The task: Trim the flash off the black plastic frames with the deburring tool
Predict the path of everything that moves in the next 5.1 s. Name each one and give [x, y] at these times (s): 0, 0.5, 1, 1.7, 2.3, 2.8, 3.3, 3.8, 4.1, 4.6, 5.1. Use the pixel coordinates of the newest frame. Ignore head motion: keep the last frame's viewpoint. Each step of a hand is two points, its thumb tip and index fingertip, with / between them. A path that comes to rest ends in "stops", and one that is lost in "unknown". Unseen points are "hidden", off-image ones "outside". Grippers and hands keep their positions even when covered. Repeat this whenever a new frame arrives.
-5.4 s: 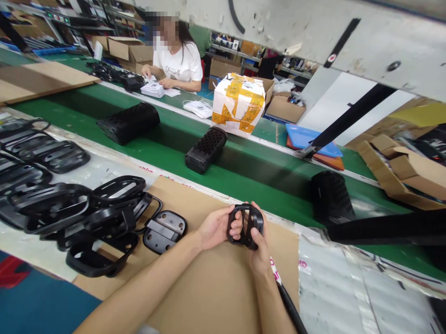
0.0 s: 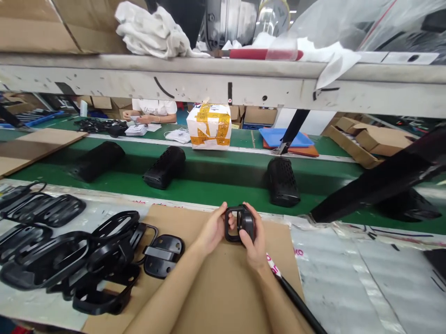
black plastic frame with loop handle: [240, 225] [232, 226] [252, 223] [249, 221] [225, 220] [227, 225] stops
black-handled mallet tool with white wrapped head: [287, 287] [287, 287] [287, 287] [287, 287] [287, 287] [274, 277] [253, 269] [247, 277] [250, 269] [246, 279] [251, 275]
left hand: [228, 202]/[230, 218] [222, 205]/[220, 223] [235, 218]/[238, 233] [232, 216]/[234, 230] [217, 207]/[212, 220] [222, 211]/[220, 227] stops
right hand: [241, 229]/[247, 206] [230, 232]/[237, 208] [258, 226]/[266, 207] [248, 222]/[253, 207] [240, 229]/[241, 214] [258, 247]/[260, 250] [240, 241]/[243, 252] [236, 246]/[242, 262] [245, 241]/[245, 254] [235, 245]/[239, 259] unknown

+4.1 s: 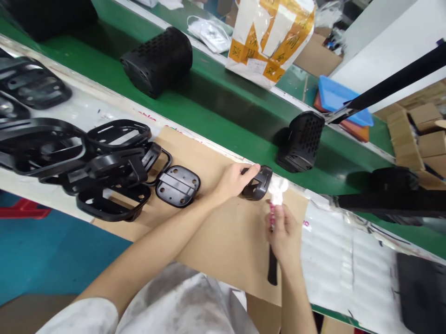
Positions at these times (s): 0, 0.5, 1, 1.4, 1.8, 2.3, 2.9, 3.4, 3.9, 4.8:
black plastic frame with loop handle: [256, 183] [254, 183] [257, 184] [254, 183] [253, 187] [258, 191] [262, 187] [269, 192] [259, 187] [260, 188]
black-handled mallet tool with white wrapped head: [275, 229] [268, 236] [277, 236] [286, 235] [286, 233] [279, 225] [282, 226] [286, 238] [264, 240] [270, 238]
left hand: [259, 164]/[246, 180] [258, 165]/[246, 181] [258, 165]/[247, 182] [251, 152]/[238, 174] [250, 149]/[237, 177] [257, 154]/[243, 178] [261, 158]/[260, 173] [273, 184]/[256, 194] [264, 174]/[249, 187] [263, 171]/[248, 186]
right hand: [274, 203]/[263, 211] [260, 202]/[254, 213] unknown

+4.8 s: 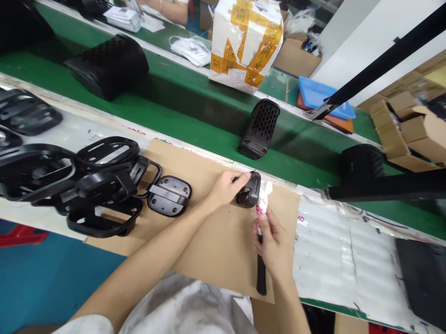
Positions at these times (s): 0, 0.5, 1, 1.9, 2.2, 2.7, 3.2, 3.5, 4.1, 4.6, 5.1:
black plastic frame with loop handle: [249, 189] [243, 199] [242, 192] [248, 188] [247, 187] [247, 189] [237, 194] [239, 192] [252, 194] [253, 184] [245, 181]
black-handled mallet tool with white wrapped head: [262, 237] [275, 232] [269, 231] [276, 233] [264, 237] [274, 233] [277, 229] [266, 227] [270, 222] [269, 227] [266, 241]
left hand: [249, 173]/[238, 188] [242, 170]/[227, 184] [238, 165]/[226, 178] [251, 174]/[239, 190] [249, 173]/[237, 189] [248, 171]/[232, 186] [235, 158]/[219, 182] [240, 159]/[226, 182] [248, 163]/[234, 186] [246, 168]/[238, 180] [242, 162]/[232, 180]
right hand: [255, 211]/[250, 205] [272, 214]/[270, 204] [262, 213]/[264, 207] [272, 216]/[271, 205] [256, 218]/[254, 208] [269, 215]/[265, 205] [264, 221]/[268, 215] [251, 219]/[254, 213] [257, 215]/[257, 207] [260, 211]/[259, 207] [264, 216]/[257, 221]

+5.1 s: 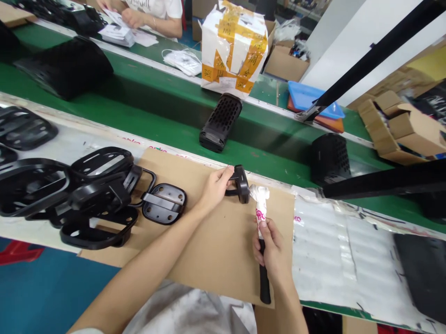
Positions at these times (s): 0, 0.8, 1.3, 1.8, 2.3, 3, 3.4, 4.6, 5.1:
black plastic frame with loop handle: [239, 184] [245, 190] [244, 186] [241, 186] [241, 184] [241, 184] [248, 197] [252, 197] [262, 209]
black-handled mallet tool with white wrapped head: [263, 243] [274, 245] [272, 240] [270, 235] [277, 231] [263, 230] [293, 228] [279, 227] [278, 229]
left hand: [235, 165]/[227, 184] [247, 186]/[232, 189] [244, 182]/[233, 189] [242, 180]/[232, 187] [241, 179]/[232, 187] [241, 179]/[230, 186] [239, 180]/[231, 189] [241, 170]/[247, 186] [257, 196]/[250, 199]
right hand: [260, 218]/[253, 224] [269, 228]/[261, 225] unknown

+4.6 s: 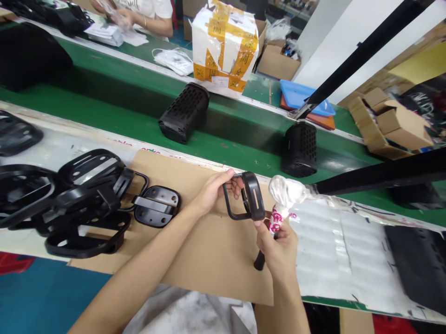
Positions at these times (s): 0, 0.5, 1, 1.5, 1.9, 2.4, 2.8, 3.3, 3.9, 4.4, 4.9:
black plastic frame with loop handle: [247, 196] [258, 208] [236, 189] [237, 192] [236, 191] [236, 198] [234, 196] [233, 197] [230, 191] [225, 197] [242, 197]
black-handled mallet tool with white wrapped head: [274, 225] [273, 227] [268, 236] [264, 240] [256, 238] [250, 237] [253, 235] [245, 237] [262, 233] [289, 265] [289, 265]
left hand: [235, 169]/[241, 186] [252, 195]/[245, 198] [240, 175]/[222, 185] [243, 183]/[224, 192] [244, 184]/[224, 192] [244, 183]/[226, 191] [232, 180]/[228, 190] [238, 178]/[223, 193] [228, 171]/[216, 185] [216, 174]/[206, 183] [238, 184]/[237, 172]
right hand: [256, 219]/[256, 214] [260, 209]/[260, 212] [266, 215]/[260, 213] [258, 220]/[252, 215] [252, 220]/[246, 214] [250, 226]/[245, 213] [245, 224]/[242, 212] [247, 226]/[245, 213] [253, 224]/[256, 214] [247, 209]/[246, 194] [244, 179]/[243, 173]

